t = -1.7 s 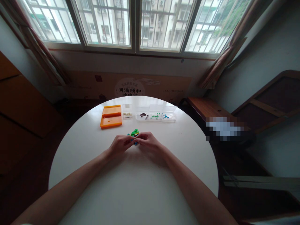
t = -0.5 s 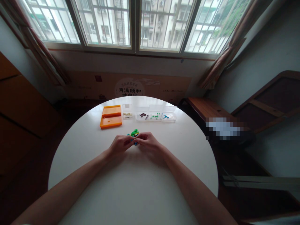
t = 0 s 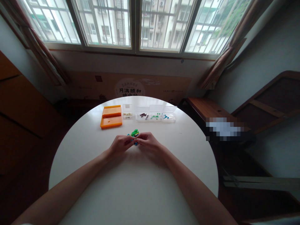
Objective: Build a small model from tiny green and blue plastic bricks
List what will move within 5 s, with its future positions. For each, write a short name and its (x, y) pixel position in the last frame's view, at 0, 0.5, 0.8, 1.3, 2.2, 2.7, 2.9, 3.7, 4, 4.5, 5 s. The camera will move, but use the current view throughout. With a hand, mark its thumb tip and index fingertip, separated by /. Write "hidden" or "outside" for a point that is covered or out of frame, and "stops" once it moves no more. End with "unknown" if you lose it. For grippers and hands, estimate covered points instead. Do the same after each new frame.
tiny plastic brick piece: (134, 139) (134, 139) (134, 139) (135, 138) (136, 137) (136, 137) (136, 137) (161, 121) (162, 120) (159, 116) hidden
right hand: (136, 140)/(134, 141) (136, 141)/(134, 141) (136, 141)/(134, 141) (136, 140)/(135, 140) (137, 139)/(135, 139) (138, 138)/(135, 140) (138, 137)/(136, 140) (162, 119)/(163, 121) (163, 119)/(164, 121) (160, 113)/(162, 115) (146, 129)/(145, 128)

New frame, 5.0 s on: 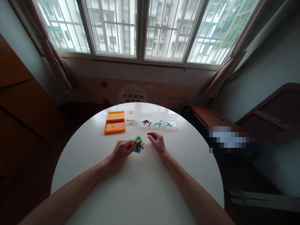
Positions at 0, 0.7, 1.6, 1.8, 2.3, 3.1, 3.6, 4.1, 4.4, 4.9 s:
small green brick piece: hidden hidden hidden hidden (132, 140) (138, 144) stops
left hand: (135, 145)/(136, 144) (130, 138)/(131, 137) (128, 142)/(126, 144) (129, 144)/(127, 145) (131, 140)/(131, 142) (136, 147)/(137, 145) (137, 147)/(136, 146) (135, 146)/(135, 146) (134, 145)/(134, 145) (136, 147)/(135, 146)
right hand: (149, 136)/(147, 134) (140, 146)/(138, 139) (144, 143)/(141, 140) (144, 143)/(141, 140) (144, 142)/(141, 139) (139, 144)/(138, 147) (139, 145)/(138, 144) stops

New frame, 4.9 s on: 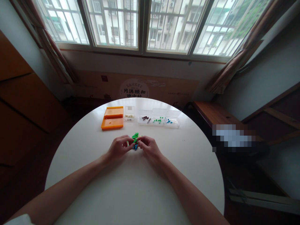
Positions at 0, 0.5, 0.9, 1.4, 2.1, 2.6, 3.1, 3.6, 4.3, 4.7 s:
left hand: (134, 144)/(134, 143) (134, 144)/(135, 142) (134, 145)/(135, 141) (134, 145)/(135, 141) (133, 144)/(136, 138) (133, 143)/(135, 139) (133, 142)/(135, 138) (133, 142)/(135, 139) (130, 139)/(132, 136) (133, 143)/(133, 142)

